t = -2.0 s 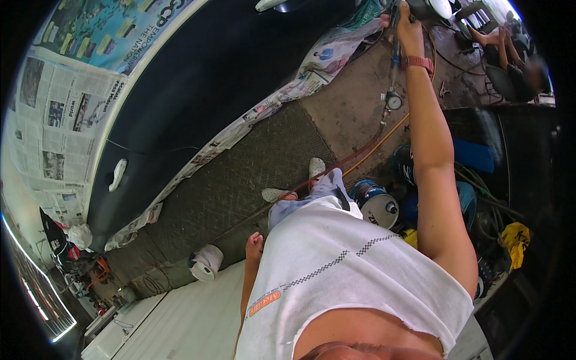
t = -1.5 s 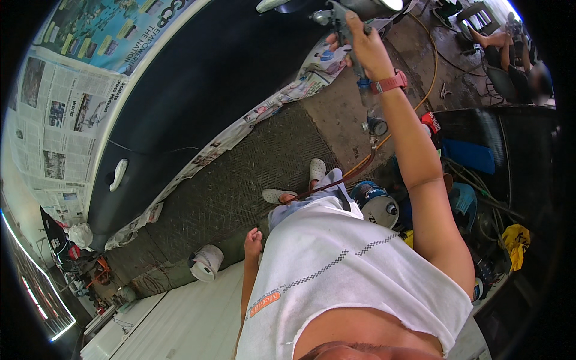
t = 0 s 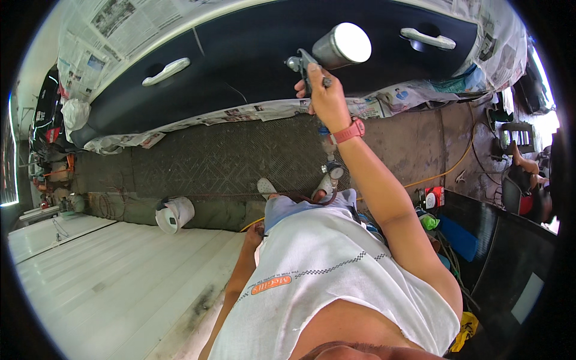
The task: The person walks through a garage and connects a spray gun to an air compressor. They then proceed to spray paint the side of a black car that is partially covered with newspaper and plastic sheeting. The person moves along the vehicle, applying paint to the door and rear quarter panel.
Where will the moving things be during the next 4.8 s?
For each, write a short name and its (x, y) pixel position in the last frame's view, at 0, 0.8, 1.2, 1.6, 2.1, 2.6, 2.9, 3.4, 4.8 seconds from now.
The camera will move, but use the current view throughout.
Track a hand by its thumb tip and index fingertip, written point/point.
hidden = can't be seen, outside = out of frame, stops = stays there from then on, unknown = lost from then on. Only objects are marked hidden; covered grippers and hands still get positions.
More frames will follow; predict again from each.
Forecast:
metal spray gun with paint cup: (317, 59) (309, 50) (389, 73) (273, 79) (288, 90) (362, 106) (285, 105) (234, 110) (179, 149)
red air hose: (243, 194) (197, 195) (200, 199) (183, 199) (190, 197) (202, 195) (198, 194) (162, 194) (144, 166)
left hand: (261, 228)/(261, 222) (219, 214)/(220, 212) (226, 205)/(226, 203) (221, 217)/(219, 214) (225, 224)/(224, 221) (219, 214)/(218, 211) (225, 221)/(223, 217) (217, 229)/(219, 227) (142, 200)/(145, 197)
right hand: (311, 66)/(302, 75) (303, 53)/(301, 64) (379, 70)/(373, 75) (264, 91)/(263, 95) (280, 104)/(280, 102) (349, 111)/(344, 111) (278, 117)/(279, 111) (229, 122)/(231, 109) (171, 157)/(176, 153)

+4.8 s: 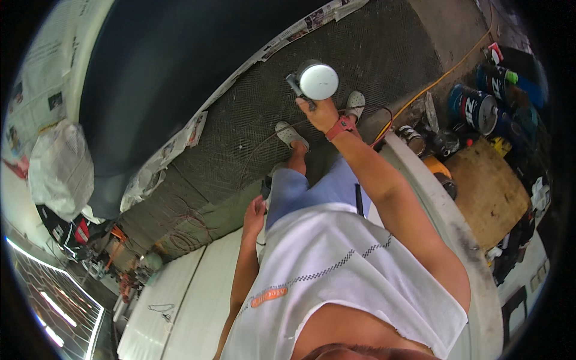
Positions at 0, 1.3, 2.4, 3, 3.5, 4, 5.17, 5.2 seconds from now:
metal spray gun with paint cup: (304, 83) (263, 94) (337, 84) (312, 81) (326, 56) (303, 72) (263, 96) (258, 98)
red air hose: (252, 151) (251, 146) (297, 111) (292, 115) (288, 114) (280, 120) (234, 157) (233, 158)
left hand: (264, 204)/(261, 198) (262, 214)/(260, 209) (302, 55)/(301, 38) (286, 108)/(279, 94) (301, 199)/(290, 188) (301, 198)/(291, 189) (294, 194)/(287, 186) (293, 193)/(286, 186)
right hand: (298, 103)/(300, 94) (260, 108)/(262, 101) (328, 97)/(334, 92) (307, 98)/(308, 90) (316, 68)/(320, 59) (298, 87)/(301, 79) (260, 113)/(262, 104) (259, 114)/(261, 106)

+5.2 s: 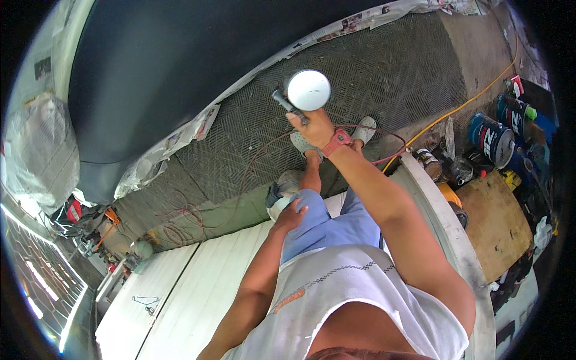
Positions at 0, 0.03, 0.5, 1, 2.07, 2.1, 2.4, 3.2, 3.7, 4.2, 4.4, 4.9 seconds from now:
metal spray gun with paint cup: (292, 96) (287, 98) (360, 63) (279, 100) (231, 129) (223, 134) (181, 151) (398, 48) (486, 29) (341, 53) (252, 98) (169, 154)
red air hose: (250, 162) (249, 163) (234, 177) (218, 196) (199, 214) (198, 214) (192, 220) (220, 200) (239, 196) (217, 224) (208, 221) (191, 238)
left hand: (306, 208)/(299, 198) (305, 207)/(298, 198) (301, 207)/(294, 198) (294, 206)/(287, 199) (277, 211)/(273, 205) (275, 213)/(271, 207) (272, 228)/(270, 224) (286, 205)/(281, 199) (301, 209)/(296, 204) (284, 214)/(279, 209) (272, 220)/(268, 214) (264, 238)/(263, 235)
right hand: (288, 116)/(290, 105) (285, 117)/(288, 107) (347, 78)/(349, 67) (277, 120)/(277, 104) (233, 147)/(231, 129) (225, 153)/(222, 135) (182, 167)/(185, 153) (391, 66)/(383, 66) (481, 28)/(466, 30) (335, 74)/(329, 75) (251, 121)/(252, 109) (171, 171)/(175, 158)

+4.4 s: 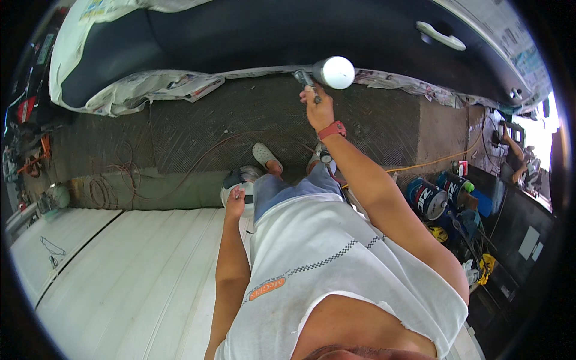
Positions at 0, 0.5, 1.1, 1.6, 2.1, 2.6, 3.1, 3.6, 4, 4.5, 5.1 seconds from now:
metal spray gun with paint cup: (315, 76) (219, 74) (388, 83) (459, 108) (416, 84) (256, 67) (274, 50) (443, 93) (484, 108) (421, 69) (228, 42)
red air hose: (207, 153) (176, 165) (216, 152) (252, 145) (229, 160) (186, 176) (181, 176) (239, 151) (254, 147) (224, 170) (176, 185)
left hand: (243, 189)/(238, 185) (222, 209)/(218, 208) (247, 182)/(241, 179) (268, 177)/(262, 173) (257, 188)/(253, 183) (227, 196)/(221, 193) (230, 192)/(225, 189) (253, 174)/(248, 171) (268, 170)/(261, 166) (254, 179)/(249, 178) (228, 189)/(223, 187)
right hand: (307, 88)/(306, 83) (213, 87)/(215, 82) (382, 93)/(376, 90) (458, 108)/(446, 107) (413, 91)/(401, 90) (249, 81)/(251, 74) (265, 64)/(260, 64) (440, 99)/(427, 96) (481, 106)/(469, 103) (419, 75)/(401, 79) (220, 55)/(218, 60)

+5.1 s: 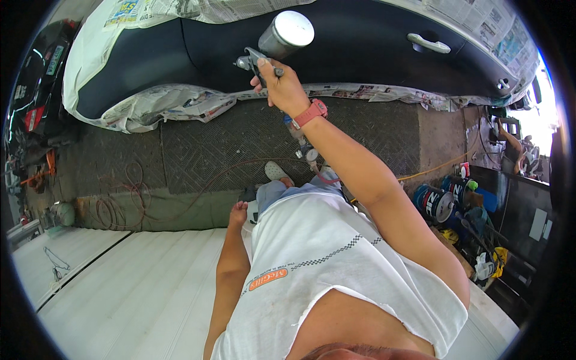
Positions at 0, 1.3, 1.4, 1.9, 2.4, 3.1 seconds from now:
metal spray gun with paint cup: (264, 54) (346, 44) (313, 42) (377, 41) (466, 76) (462, 94)
red air hose: (212, 181) (218, 174) (215, 174) (160, 189) (269, 174) (302, 176)
left hand: (247, 202)/(241, 202) (238, 186)/(233, 184) (237, 187)/(231, 185) (245, 194)/(241, 193) (277, 180)/(270, 179) (294, 188)/(285, 185)
right hand: (259, 63)/(253, 70) (343, 50)/(330, 54) (308, 51)/(297, 55) (375, 48)/(360, 48) (468, 77)/(453, 76) (459, 97)/(446, 98)

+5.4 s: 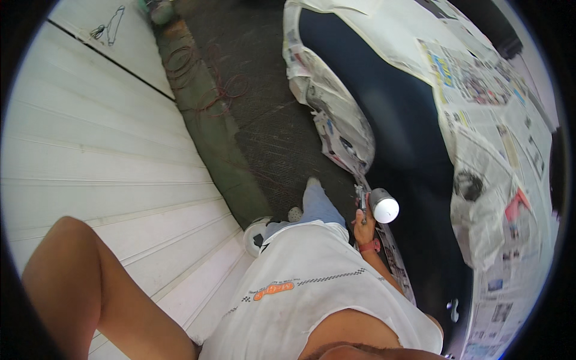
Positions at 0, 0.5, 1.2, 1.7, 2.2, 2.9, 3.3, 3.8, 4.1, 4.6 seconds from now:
metal spray gun with paint cup: (369, 200) (356, 148) (320, 110) (306, 74) (323, 108) (362, 165) (375, 216) (366, 191) (379, 215) (355, 142)
red air hose: (220, 92) (217, 60) (204, 42) (194, 39) (198, 49) (236, 80) (245, 81) (214, 68) (207, 67) (245, 74)
right hand: (358, 210)/(368, 194) (348, 162)/(356, 149) (308, 111)/(321, 109) (297, 78)/(298, 79) (313, 112)/(314, 107) (351, 166)/(358, 162) (364, 208)/(376, 209) (356, 188)/(350, 184) (372, 207)/(369, 203) (344, 146)/(354, 142)

